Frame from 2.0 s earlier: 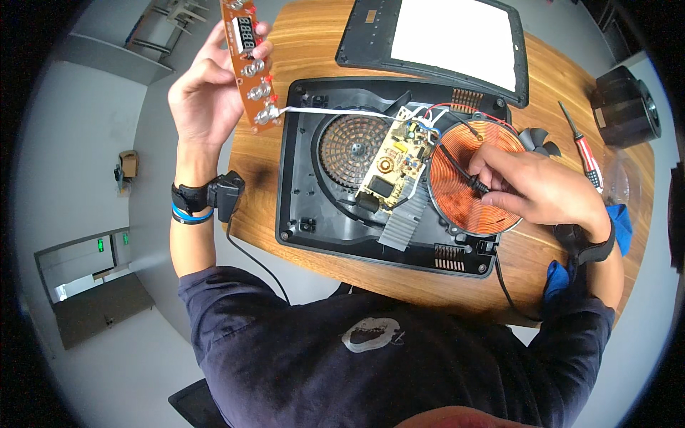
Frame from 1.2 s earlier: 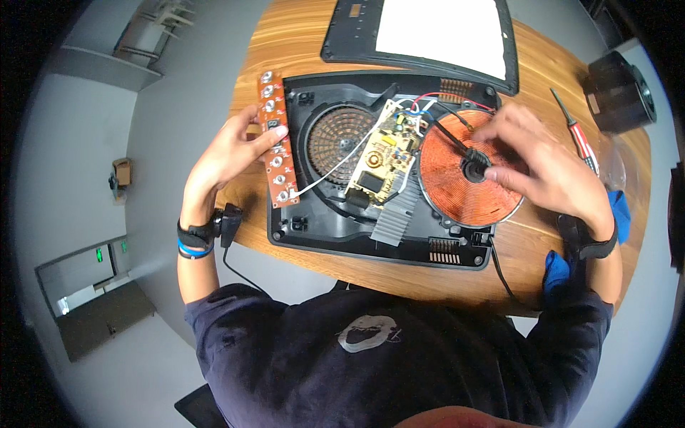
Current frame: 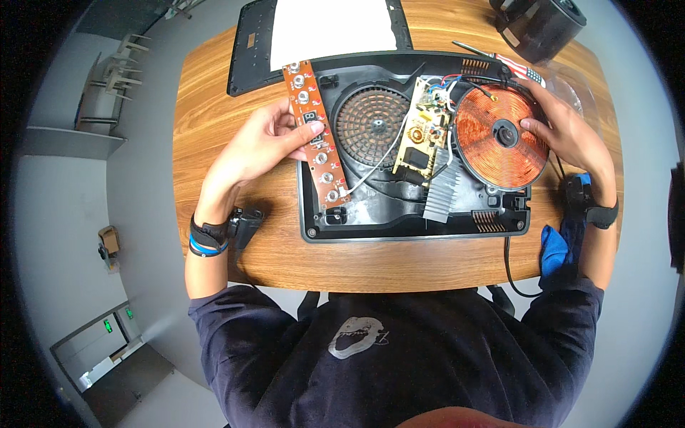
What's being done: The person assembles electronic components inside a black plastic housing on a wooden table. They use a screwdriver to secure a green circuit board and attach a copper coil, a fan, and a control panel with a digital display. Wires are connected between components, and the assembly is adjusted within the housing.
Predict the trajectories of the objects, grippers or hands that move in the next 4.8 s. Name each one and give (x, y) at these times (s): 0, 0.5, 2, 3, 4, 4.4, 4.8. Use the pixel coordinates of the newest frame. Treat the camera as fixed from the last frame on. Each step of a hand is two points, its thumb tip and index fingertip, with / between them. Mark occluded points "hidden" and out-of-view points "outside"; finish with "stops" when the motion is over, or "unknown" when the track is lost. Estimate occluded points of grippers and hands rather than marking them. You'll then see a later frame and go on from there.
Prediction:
orange control panel with digital display: (315, 131) (309, 110) (317, 132) (312, 137) (313, 129) stops
round copper induction coil: (504, 134) (502, 135) (497, 141) (504, 153) (516, 159) stops
main circuit board with heat sink: (425, 134) (423, 132) (430, 137) (441, 136) (457, 106) (450, 104) (449, 117)
left hand: (318, 127)/(320, 118) (310, 112)/(310, 92) (320, 131)/(325, 98) (317, 131)/(328, 93) (310, 116)/(323, 90) stops
right hand: (528, 123)/(520, 81) (495, 110)/(481, 65) (469, 132)/(441, 83) (465, 119)/(451, 78) (515, 99)/(498, 69) (507, 110)/(485, 83) (504, 104)/(488, 85)

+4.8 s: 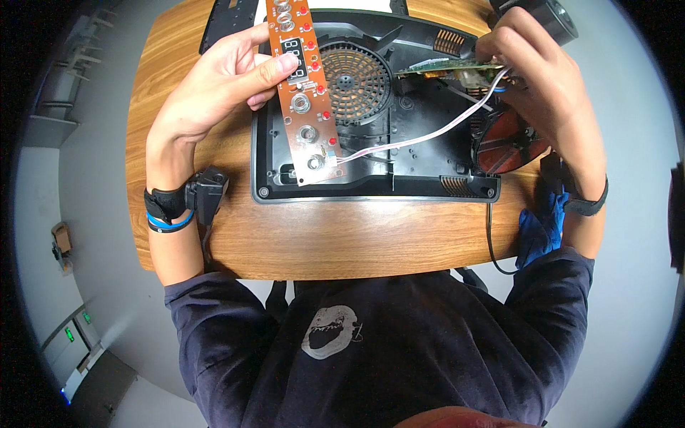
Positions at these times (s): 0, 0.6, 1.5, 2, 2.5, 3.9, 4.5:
orange control panel with digital display: (299, 73) (294, 41) (279, 35) (264, 64) (345, 57) stops
round copper induction coil: (514, 131) (520, 127) (499, 112) (490, 110) (476, 111) (500, 86) (424, 32)
main circuit board with heat sink: (455, 73) (467, 78) (427, 93) (420, 92) stops
left hand: (294, 64)/(308, 39) (274, 31)/(297, 20) (257, 21)/(270, 30) (256, 58)/(254, 56) (338, 85)/(328, 67) (488, 152)/(497, 33) (468, 39)/outside
right hand: (501, 73)/(493, 50) (497, 75)/(501, 36) (472, 57)/(459, 32) (508, 96)/(512, 73) (514, 82)/(514, 73) (505, 73)/(511, 54) (469, 71)/(469, 59)

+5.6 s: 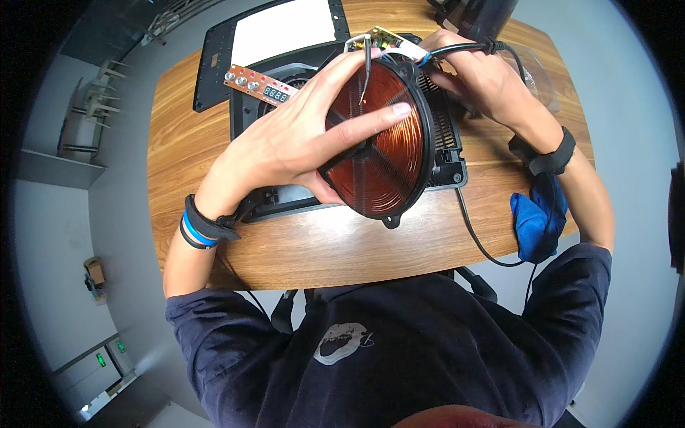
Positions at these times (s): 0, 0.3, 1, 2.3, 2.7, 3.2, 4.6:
round copper induction coil: (367, 139) (365, 142) (366, 131) (392, 40) (399, 91) (323, 92) (320, 102)
main circuit board with heat sink: (387, 48) (385, 48) (401, 43) (378, 127) (362, 159) (376, 127) (376, 127)
black power cord: (487, 46) (484, 42) (477, 59) hidden hidden (446, 136) (446, 136)
left hand: (331, 202)/(398, 111) (329, 198)/(398, 120) (335, 207)/(396, 86) (401, 142)/outside (405, 180)/(433, 30) (321, 121)/(316, 57) (339, 194)/(301, 57)
right hand: (433, 74)/(427, 50) (428, 76)/(428, 49) (458, 71)/(464, 49) (412, 150)/(403, 131) (419, 162)/(418, 153) (392, 86)/(392, 16) (338, 72)/(329, 65)

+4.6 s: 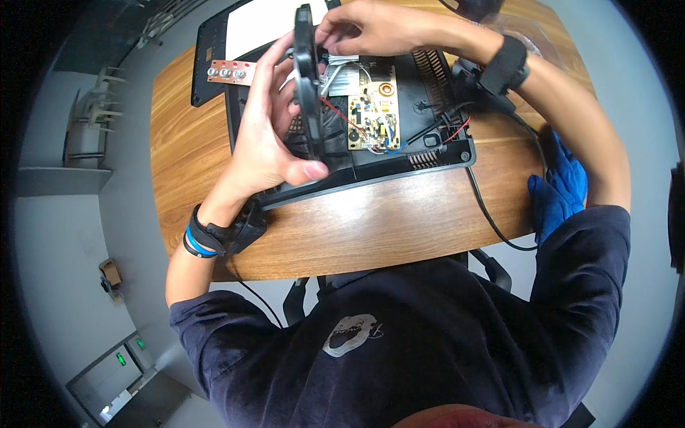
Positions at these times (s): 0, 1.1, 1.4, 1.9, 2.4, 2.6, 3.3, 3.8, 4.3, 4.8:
orange control panel with digital display: (246, 73) (263, 22) outside outside (507, 34) (472, 2) (485, 28) (489, 19) (487, 34) (481, 55)
round copper induction coil: (308, 80) (368, 148) (366, 138) (314, 62) (356, 46) (373, 23) (381, 73) stops
left hand: (336, 176)/(287, 37) (341, 219)/(390, 112) (343, 212)/(380, 90) (324, 132)/(298, 28) (369, 29)/(353, 26) (390, 45)/(357, 37) (410, 89)/(365, 40) (412, 134)/(409, 110) (425, 138)/(431, 114) (430, 127)/(435, 106)
right hand: (331, 50)/(322, 44) (278, 26)/(269, 29) outside (493, 9)/outside (492, 53)/(461, 23) (450, 1)/outside (490, 40)/(476, 21) (490, 35)/(489, 30) (503, 30)/(487, 42) (495, 41)/(488, 50)

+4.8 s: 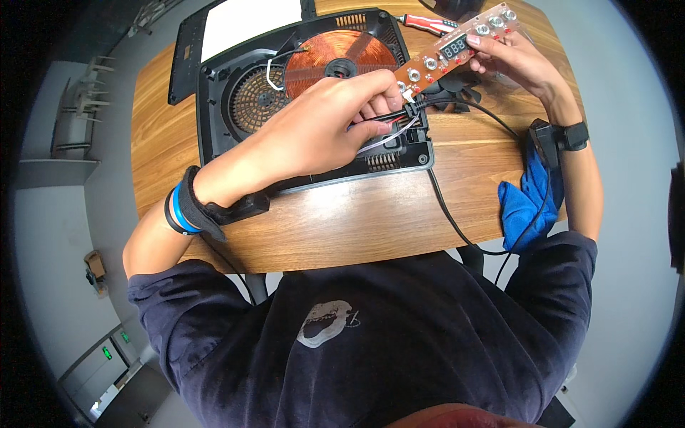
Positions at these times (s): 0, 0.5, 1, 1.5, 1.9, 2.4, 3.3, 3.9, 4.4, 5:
orange control panel with digital display: (451, 53) (423, 80) (404, 73) (392, 104) (391, 135) (388, 134) (361, 234) (230, 162) (211, 129) (213, 130)
black power cord: (413, 108) (411, 101) (411, 95) (411, 91) (411, 85) (409, 96) (407, 87) (413, 86) (420, 101) (425, 107)
left hand: (387, 129)/(393, 107) (390, 120)/(391, 109) (390, 113)/(388, 112) (389, 109)/(389, 105) (382, 110)/(389, 105) (374, 181)/(420, 174) (389, 285)/(405, 272) (245, 190)/(281, 174) (215, 160)/(241, 141) (217, 183)/(230, 162)
right hand: (471, 40)/(465, 49) (431, 65)/(429, 69) (415, 64)/(402, 40) (404, 72)/(384, 46) (415, 113)/(409, 98) (421, 100)/(420, 83) (415, 87)/(420, 76) (420, 87)/(423, 78) (428, 108)/(421, 92) (440, 112)/(405, 82)

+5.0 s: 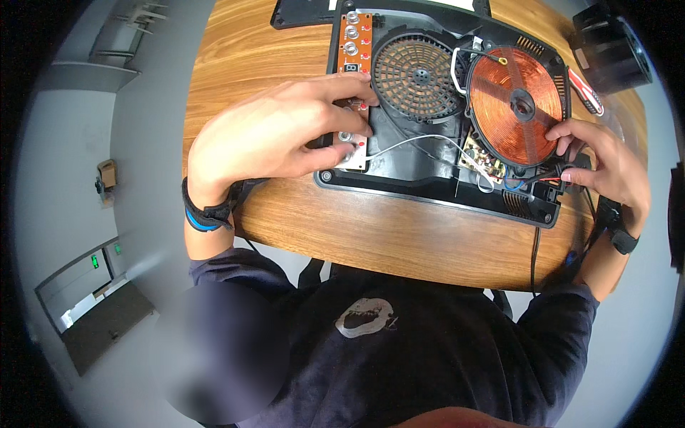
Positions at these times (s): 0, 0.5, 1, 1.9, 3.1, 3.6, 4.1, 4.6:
left hand: (337, 154)/(364, 135) (340, 155)/(360, 131) (335, 160)/(367, 117) (327, 163)/(354, 98) (322, 162)/(349, 101) (324, 165)/(349, 104) (329, 163)/(354, 107) (326, 163)/(349, 104)
right hand: (569, 179)/(558, 139) (568, 184)/(560, 141) (585, 146)/(583, 128) (605, 150)/(608, 132) (585, 118)/(593, 113) (564, 111)/(570, 110) (578, 114)/(584, 115) (581, 118)/(586, 117)

